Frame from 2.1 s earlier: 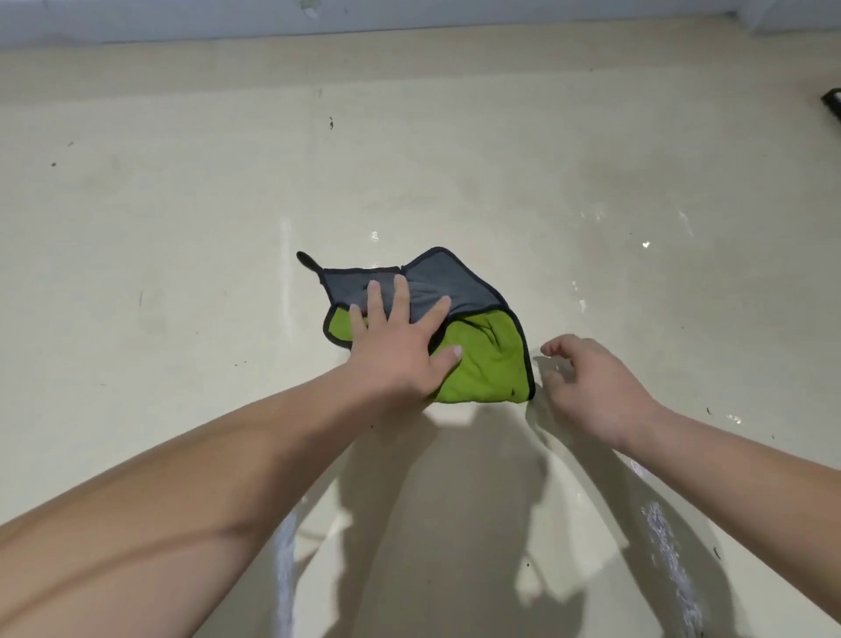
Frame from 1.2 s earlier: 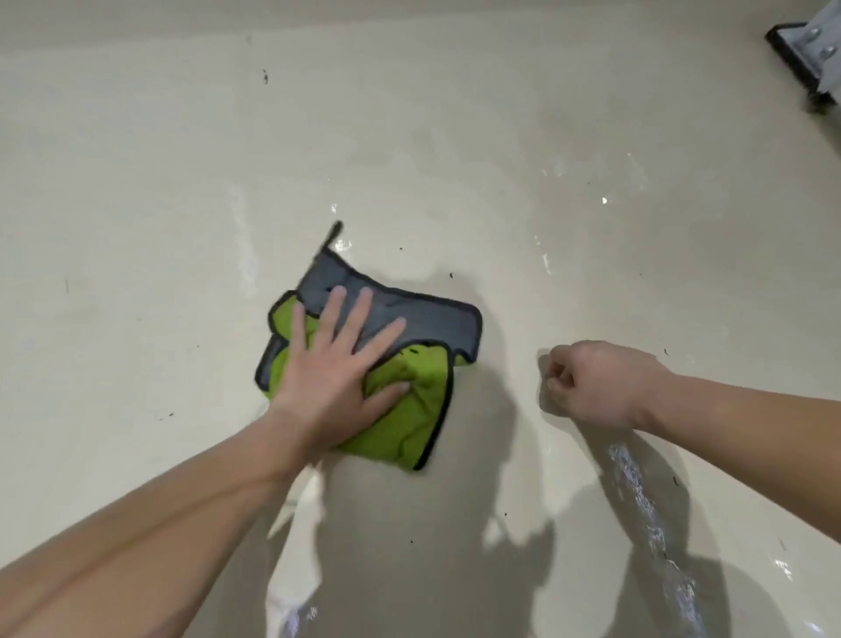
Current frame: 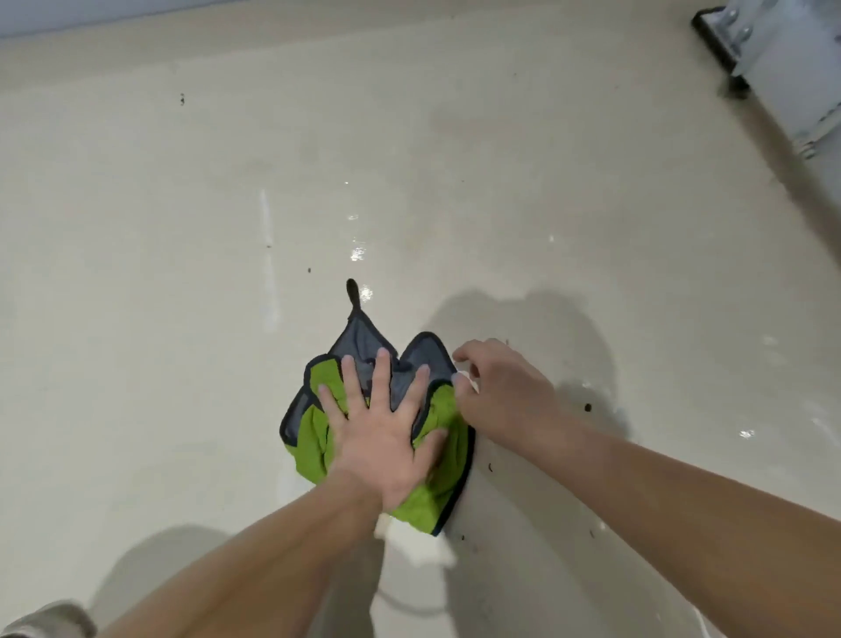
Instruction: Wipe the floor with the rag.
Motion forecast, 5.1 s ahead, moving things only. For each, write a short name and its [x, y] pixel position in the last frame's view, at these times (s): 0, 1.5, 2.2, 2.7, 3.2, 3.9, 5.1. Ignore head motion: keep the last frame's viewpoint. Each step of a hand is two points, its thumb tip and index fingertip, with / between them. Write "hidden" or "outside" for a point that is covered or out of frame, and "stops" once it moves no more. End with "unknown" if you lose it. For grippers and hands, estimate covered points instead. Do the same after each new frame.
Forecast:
green and grey rag: [384, 421] [629, 431] [718, 391] [498, 372] [430, 264] [445, 231] [323, 158]
left hand: [443, 425]/[424, 362] [613, 383]/[645, 368] [574, 395]/[607, 372] [556, 373]/[541, 325] [467, 259]/[448, 218] [410, 253]/[427, 216] [350, 155]/[351, 131]
right hand: [460, 371]/[452, 355] [619, 424]/[686, 386] [653, 375]/[701, 353] [592, 367]/[575, 341] [510, 279]/[541, 237] [512, 294]/[529, 203] [455, 161]/[488, 114]

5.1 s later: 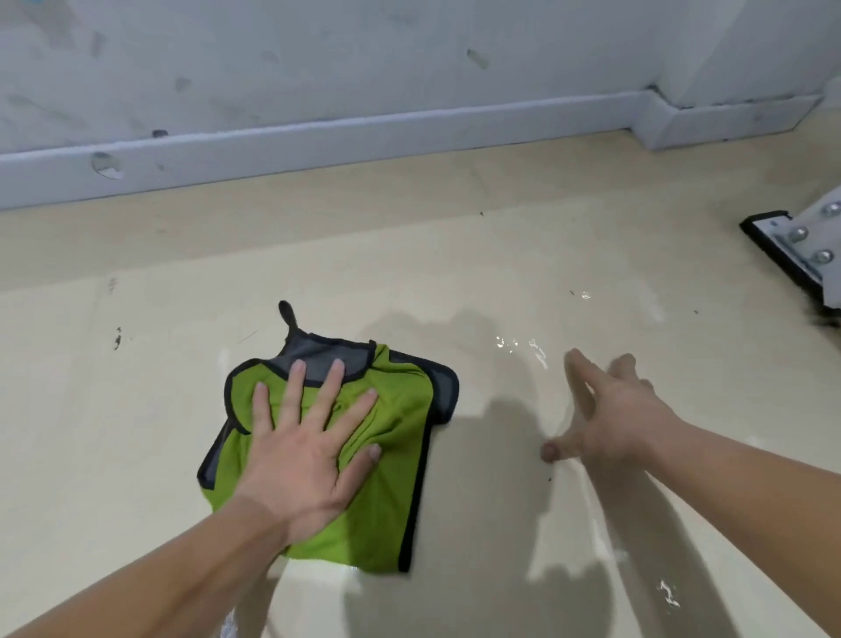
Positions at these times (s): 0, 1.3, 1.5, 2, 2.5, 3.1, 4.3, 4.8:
green and grey rag: [331, 447] [441, 283] [427, 237] [508, 282] [488, 368] [569, 490] outside outside
left hand: [374, 446]/[371, 391] [463, 282]/[470, 256] [457, 227]/[446, 207] [547, 298]/[554, 272] [534, 394]/[524, 350] [497, 498]/[519, 443] outside/[773, 592] outside
right hand: [539, 465]/[561, 369] [544, 445]/[571, 325] [545, 444]/[572, 324] [543, 444]/[570, 327] [553, 450]/[601, 325] [558, 538]/[549, 437] outside/[758, 594] outside

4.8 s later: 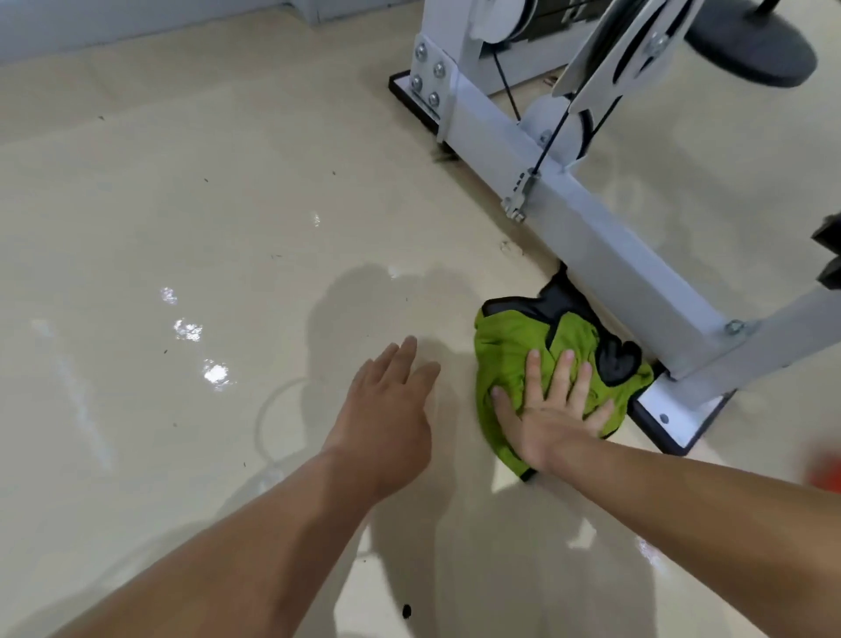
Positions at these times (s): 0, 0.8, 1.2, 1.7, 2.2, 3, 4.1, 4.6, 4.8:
green and grey rag: [557, 371] [339, 434] [332, 389] [168, 286] [112, 192] [227, 119] [154, 209] [308, 158] [349, 186]
left hand: [413, 411]/[432, 356] [383, 434]/[377, 365] [383, 409]/[381, 345] [241, 280]/[209, 230] [173, 186]/[148, 149] [254, 113]/[263, 95] [203, 210]/[196, 180] [354, 164]/[348, 140] [391, 208]/[397, 183]
right hand: [494, 389]/[534, 352] [414, 354]/[412, 321] [396, 280]/[404, 259] [253, 282]/[276, 198] [263, 249]/[252, 150] [261, 243]/[253, 148] [319, 272]/[318, 167] [388, 286]/[397, 203] [388, 291]/[403, 241]

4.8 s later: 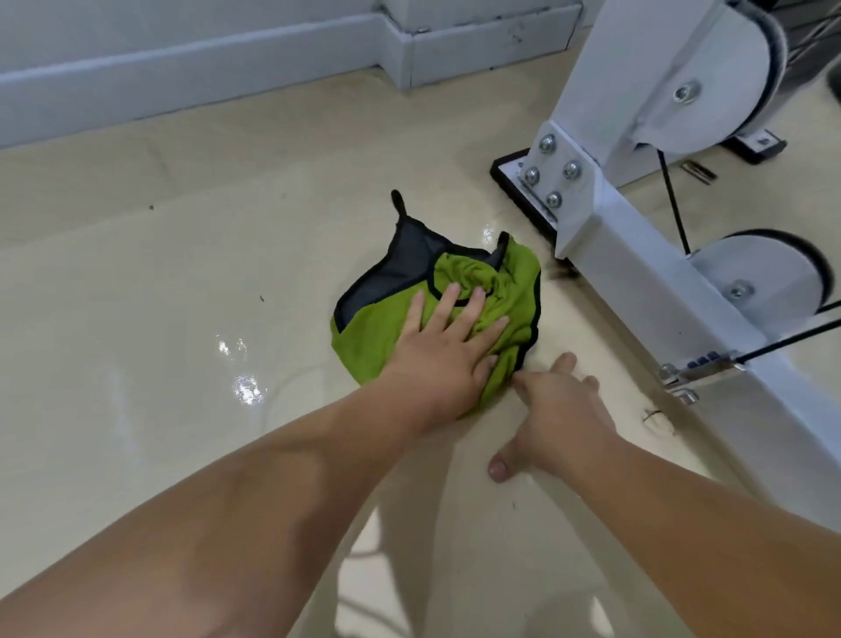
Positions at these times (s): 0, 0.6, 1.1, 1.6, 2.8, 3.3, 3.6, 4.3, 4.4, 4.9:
green and grey rag: [440, 313] [282, 413] [602, 578] outside outside outside outside outside outside hidden
left hand: [495, 354]/[503, 312] [336, 428]/[337, 372] outside/[675, 617] outside/[383, 636] outside outside outside outside outside unknown
right hand: [488, 487]/[504, 392] [500, 480]/[516, 398] outside outside outside outside outside outside outside unknown

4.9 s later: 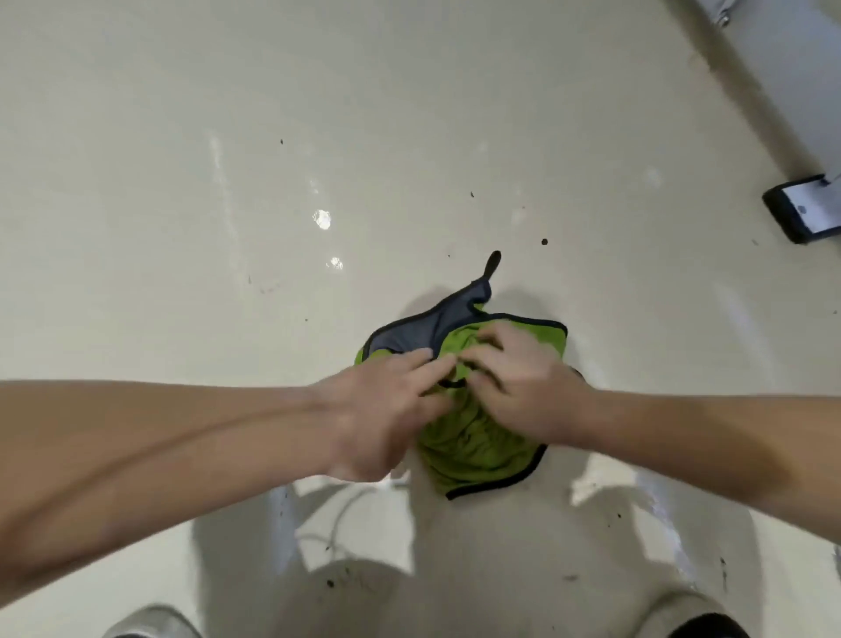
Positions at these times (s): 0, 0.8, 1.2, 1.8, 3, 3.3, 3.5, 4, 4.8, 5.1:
green and grey rag: [470, 388] [253, 487] outside outside outside outside outside outside outside outside
left hand: [390, 438]/[423, 407] [241, 538]/[273, 481] [14, 515]/[11, 461] outside outside outside outside outside outside outside
right hand: [467, 370]/[456, 356] [268, 335]/[284, 344] [78, 379]/[99, 362] outside [32, 428]/[25, 399] [30, 442]/[29, 382] [23, 428]/[33, 402] outside outside outside

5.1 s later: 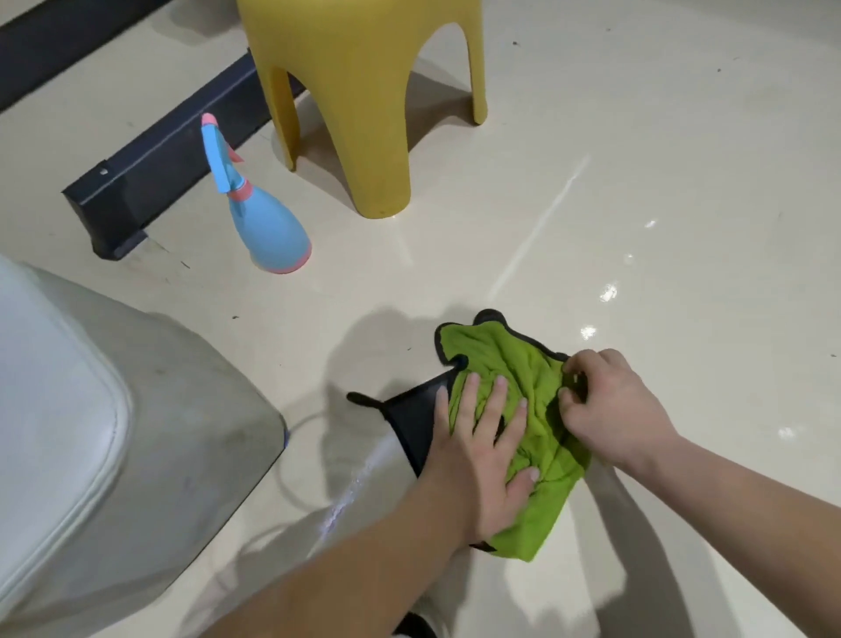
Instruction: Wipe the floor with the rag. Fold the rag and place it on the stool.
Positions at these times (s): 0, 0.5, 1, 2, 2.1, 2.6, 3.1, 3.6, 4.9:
green and grey rag: [497, 428] [542, 453] [582, 494] [576, 497] [579, 500] [600, 494] [782, 205] [671, 431] [671, 390]
left hand: [531, 471]/[518, 404] [480, 402]/[466, 405] [531, 412]/[508, 390] [496, 385]/[512, 381] [495, 387]/[510, 381] [490, 374]/[517, 381] [628, 194]/[638, 179] [525, 485]/[530, 455] [674, 361]/[659, 357]
right hand: [566, 390]/[563, 376] [643, 510]/[645, 519] [618, 393]/[626, 385] [623, 420]/[624, 411] [624, 424]/[627, 416] [680, 393]/[692, 388] outside [774, 534]/[787, 511] [686, 371]/[721, 347]

